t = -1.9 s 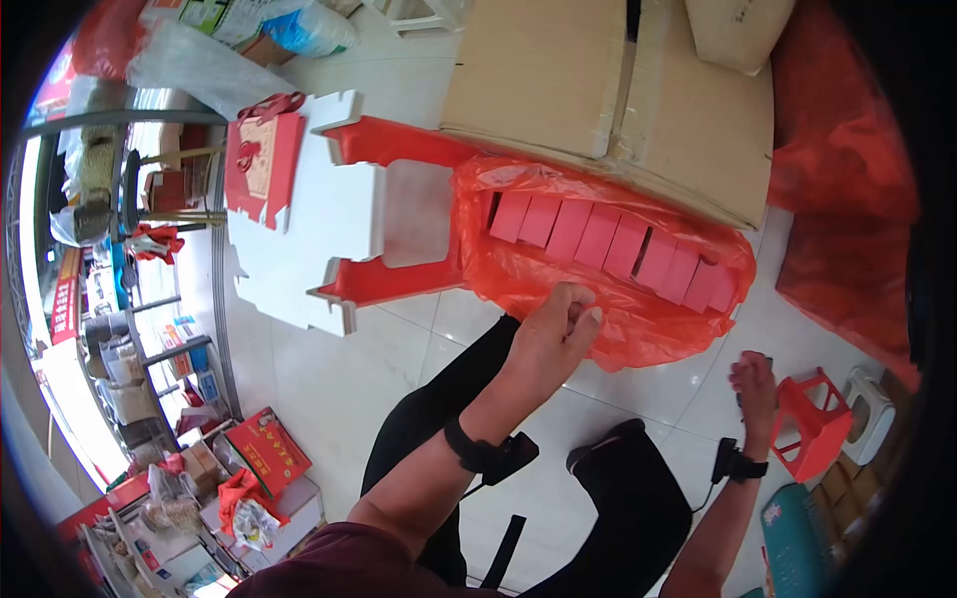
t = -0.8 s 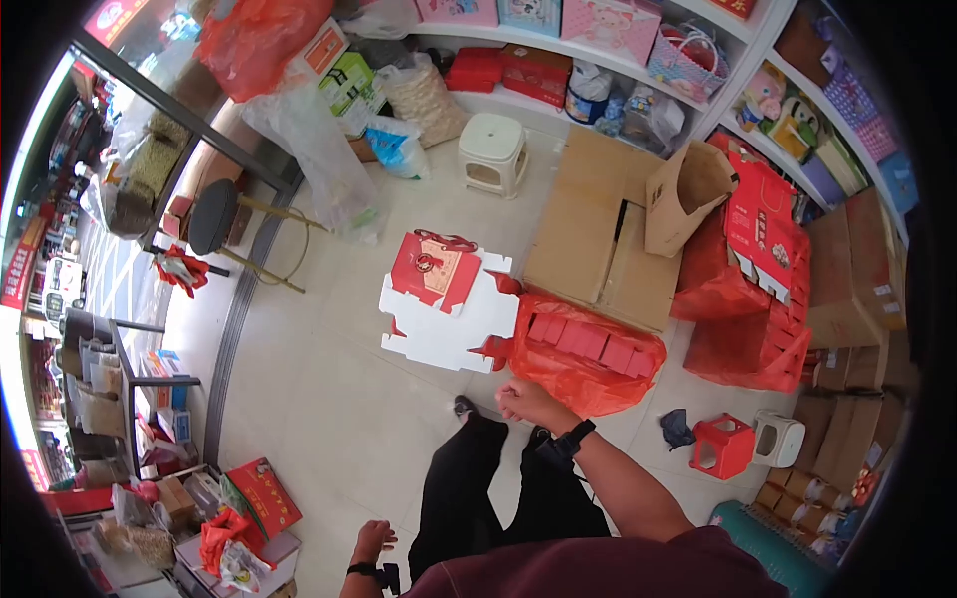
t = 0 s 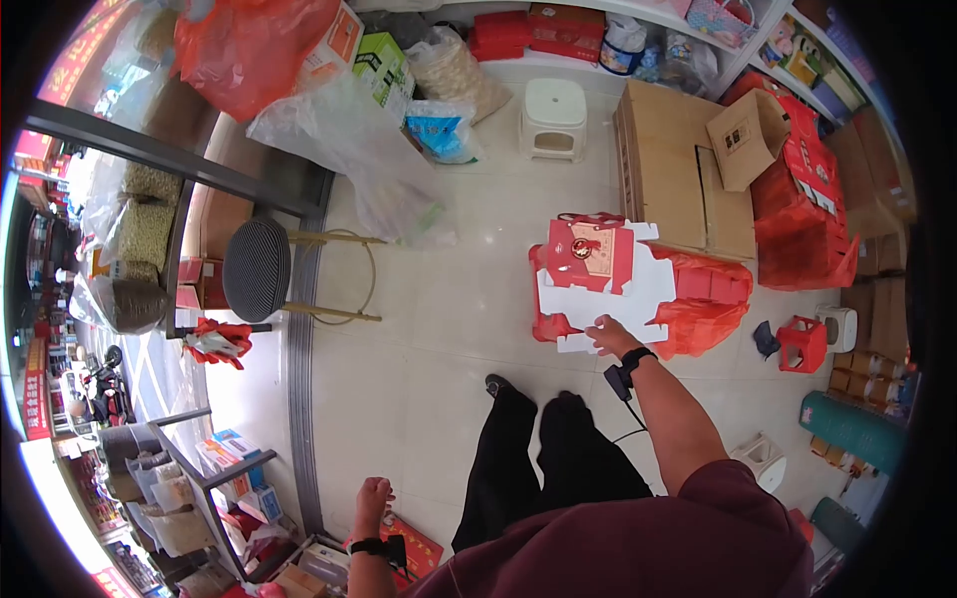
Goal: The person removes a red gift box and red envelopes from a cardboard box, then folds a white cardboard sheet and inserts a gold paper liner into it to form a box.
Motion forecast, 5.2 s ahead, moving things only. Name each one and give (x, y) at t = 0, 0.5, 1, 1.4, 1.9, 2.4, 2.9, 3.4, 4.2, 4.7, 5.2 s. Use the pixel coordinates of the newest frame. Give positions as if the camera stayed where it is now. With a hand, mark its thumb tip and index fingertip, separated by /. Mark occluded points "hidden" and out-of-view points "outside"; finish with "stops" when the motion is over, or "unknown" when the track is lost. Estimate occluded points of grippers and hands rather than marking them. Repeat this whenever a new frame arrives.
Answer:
stack of flat red gift boxes with handles: (589, 253) (589, 253) (589, 253) (589, 253) (589, 253) (588, 255) (589, 256) (553, 237) (549, 206) (548, 200) (624, 196)
white die-cut sheet with gold backing: (610, 299) (610, 299) (610, 299) (610, 299) (619, 307) (601, 304) (646, 297) (601, 266) (589, 230) (598, 213) (598, 213)
stack of white die-cut sheets: (610, 302) (610, 302) (610, 302) (610, 302) (616, 306) (601, 303) (647, 297) (599, 269) (587, 233) (588, 221) (588, 221)
tall red plastic stool: (550, 299) (550, 299) (550, 299) (550, 299) (625, 297) (613, 266) (599, 235) (584, 205) (580, 176) stops
left hand: (386, 479)/(387, 481) (392, 365)/(387, 367) (478, 175)/(468, 178) (632, 190)/(635, 185) (643, 258)/(649, 260) (645, 263)/(647, 251) (660, 251)/(661, 262) (615, 235)/(618, 236) (609, 184)/(619, 190) (593, 194)/(604, 207) (660, 174)/(654, 190)
right hand: (584, 329)/(594, 324) (580, 301)/(578, 311) (591, 277)/(583, 294) (571, 311)/(559, 320) (554, 297)/(545, 288) (551, 291)/(557, 286) (550, 293)/(561, 294) (514, 255)/(522, 261) (515, 218)/(513, 224) (525, 184)/(511, 197) (545, 171)/(543, 188)

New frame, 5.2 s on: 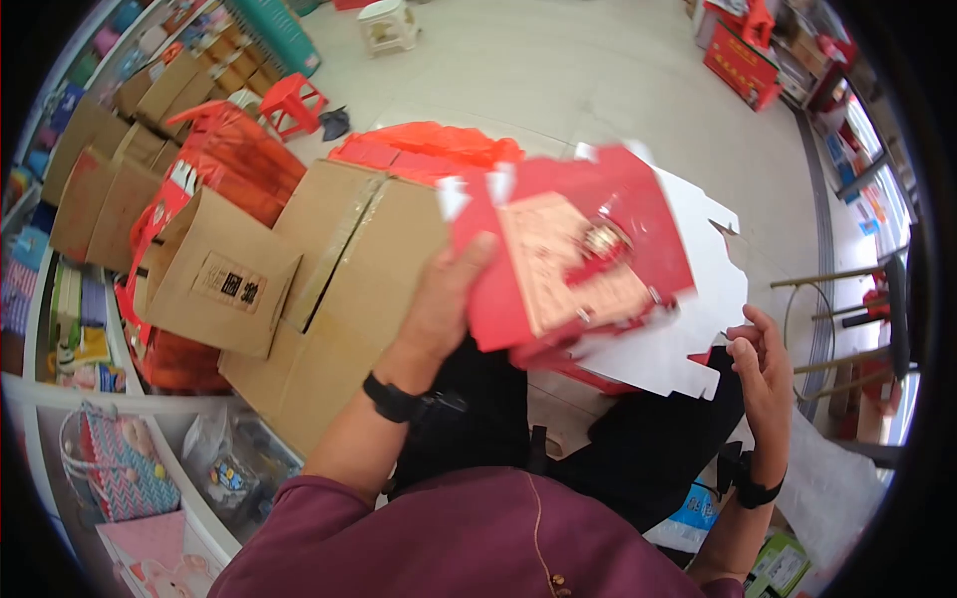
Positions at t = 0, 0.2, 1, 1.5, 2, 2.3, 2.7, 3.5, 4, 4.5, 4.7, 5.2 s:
stack of flat red gift boxes with handles: (571, 251) (403, 238) (378, 227) (370, 250) (398, 265) (408, 250) (367, 249) (342, 271) (362, 285) (394, 300) (411, 294) (454, 269)
large brown cardboard box: (351, 284) (351, 284) (345, 315) (272, 327) (280, 330) (274, 347) (282, 362) (321, 331) stops
left hand: (488, 233)/(507, 221) (345, 260)/(361, 247) (323, 321)/(314, 323) (283, 365)/(304, 361) (280, 388)/(278, 372) (254, 419)/(250, 402) (240, 449)/(252, 448) (411, 556)/(421, 564) outside (132, 439)/(130, 445) (199, 300)/(200, 317) (348, 291)/(337, 291)
right hand: (740, 341)/(744, 308) (624, 305)/(621, 261) (379, 233)/(393, 229) (341, 200)/(365, 192) (370, 205)/(392, 205) (379, 196)/(399, 201) (346, 198)/(369, 206) (343, 214)/(356, 225) (374, 227)/(372, 231) (414, 236)/(413, 239) (427, 222)/(428, 233) (445, 200)/(460, 207)

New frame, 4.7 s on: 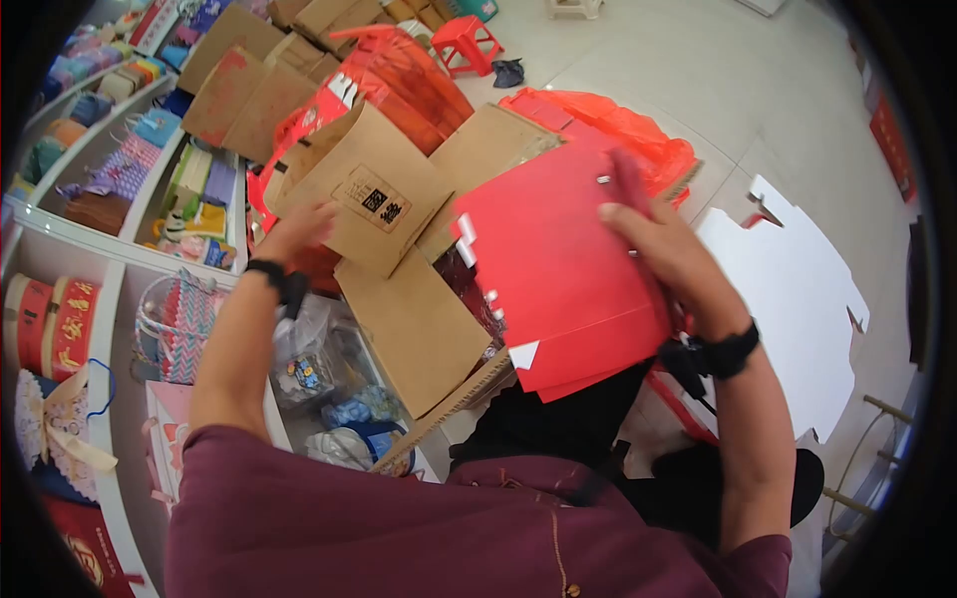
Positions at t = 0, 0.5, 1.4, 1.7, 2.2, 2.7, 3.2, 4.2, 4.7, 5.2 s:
stack of flat red gift boxes with handles: (562, 269) (593, 251) (608, 265) (601, 266) (593, 269) (586, 266) (596, 264) (580, 248) (571, 239) (521, 200)
plastic-wrapped pack of red cards: (446, 269) (446, 269) (455, 253) (481, 279) (482, 289) (478, 288) (486, 279) (456, 101) (491, 132) (480, 131)
left hand: (337, 207)/(334, 223) (490, 240)/(478, 236) (479, 218)/(482, 220) (474, 237)/(470, 233) (458, 255)/(458, 248) (457, 261)/(453, 259) (483, 259)/(479, 270) (395, 71)/(405, 77) (431, 73)/(440, 75) (411, 206)/(446, 225)
right hand: (607, 206)/(600, 216) (627, 189)/(635, 200) (636, 197)/(646, 207) (632, 194)/(641, 207) (627, 196)/(641, 218) (627, 197)/(640, 217) (634, 197)/(642, 210) (627, 193)/(630, 205) (616, 182)/(620, 198) (569, 146)/(571, 164)

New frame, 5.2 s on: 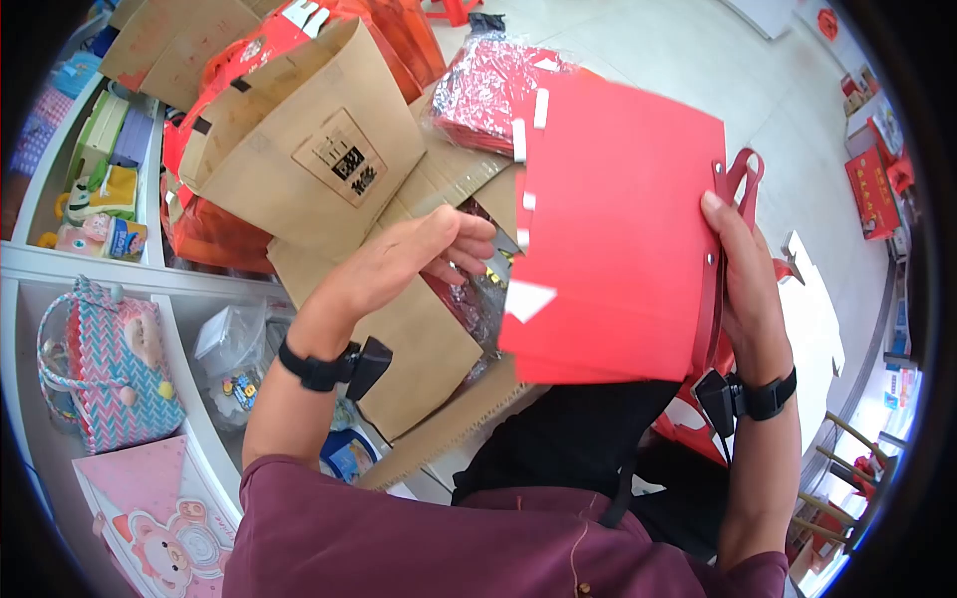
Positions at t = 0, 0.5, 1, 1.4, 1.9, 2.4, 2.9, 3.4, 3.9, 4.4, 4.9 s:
stack of flat red gift boxes with handles: (621, 232) (619, 170) (566, 241) (539, 286) (435, 302) (473, 358) (470, 281) (417, 323) (446, 329) stops
plastic-wrapped pack of red cards: (486, 94) (486, 94) (486, 94) (486, 94) (486, 94) (486, 94) (486, 94) (486, 94) (486, 94) (505, 86) (501, 34)
large brown cardboard box: (434, 284) (434, 284) (434, 284) (434, 284) (434, 284) (403, 281) (526, 207) stops
left hand: (455, 212)/(484, 235) (276, 248)/(272, 193) (239, 290)/(241, 298) (253, 298)/(263, 302) (239, 318)/(243, 305) (236, 351)/(227, 345) (369, 322)/(383, 314) (380, 329)/(361, 331) (465, 130)/(453, 149) (479, 104)/(477, 119) (475, 54)/(472, 51)
right hand: (713, 193)/(680, 198) (709, 172)/(684, 163) (630, 220)/(611, 215) (579, 249)/(571, 245) (426, 264)/(424, 245) (497, 325)/(485, 297) (510, 235)/(497, 242) (536, 273)/(538, 277) (634, 299)/(618, 291) (685, 325)/(665, 318) (682, 337)/(661, 337)

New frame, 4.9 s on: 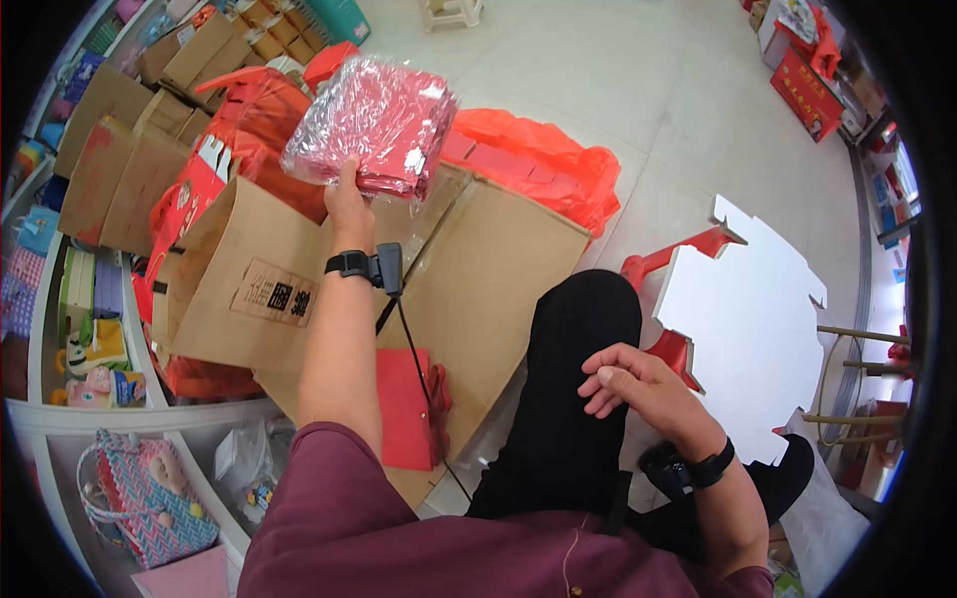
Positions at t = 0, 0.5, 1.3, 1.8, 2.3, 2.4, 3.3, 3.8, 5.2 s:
plastic-wrapped pack of red cards: (374, 127) (394, 357) (466, 486) stops
white die-cut sheet with gold backing: (743, 321) (743, 321) (743, 321) (751, 348) (755, 333) (761, 329) (770, 329) (760, 312) (758, 303)
left hand: (354, 160)/(354, 154) (325, 395)/(341, 374) (573, 381)/(572, 348) (668, 423)/(706, 392) (679, 406)/(714, 370) (694, 429)/(730, 383) (724, 418)/(736, 389) (737, 355)/(731, 340) (732, 351)/(725, 334)
right hand: (602, 366)/(587, 370) (610, 406)/(592, 410) (792, 442)/(802, 430) (751, 466)/(779, 437) (756, 454)/(782, 424) (753, 456)/(783, 425) (772, 440)/(782, 430) (782, 390)/(784, 388) (784, 383)/(785, 387)

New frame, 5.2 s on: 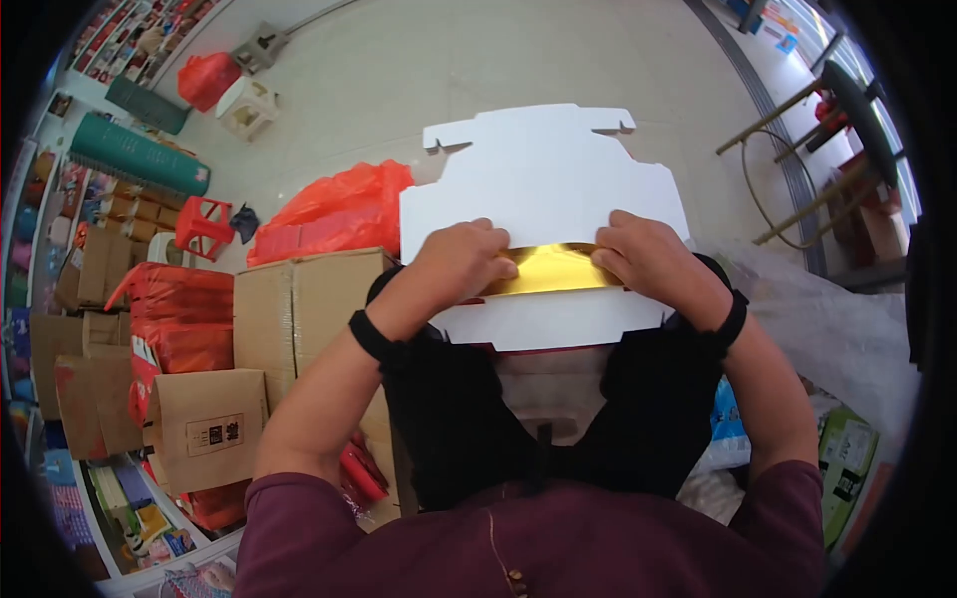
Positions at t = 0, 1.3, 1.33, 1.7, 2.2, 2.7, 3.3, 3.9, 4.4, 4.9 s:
left hand: (509, 269)/(493, 258) (540, 289)/(557, 262) (540, 289)/(557, 262) (538, 286)/(569, 264) (541, 287)/(590, 268) (546, 296)/(594, 274) (558, 296)/(595, 276) (492, 263)/(468, 261) (491, 277)/(531, 259) (496, 283)/(537, 266)

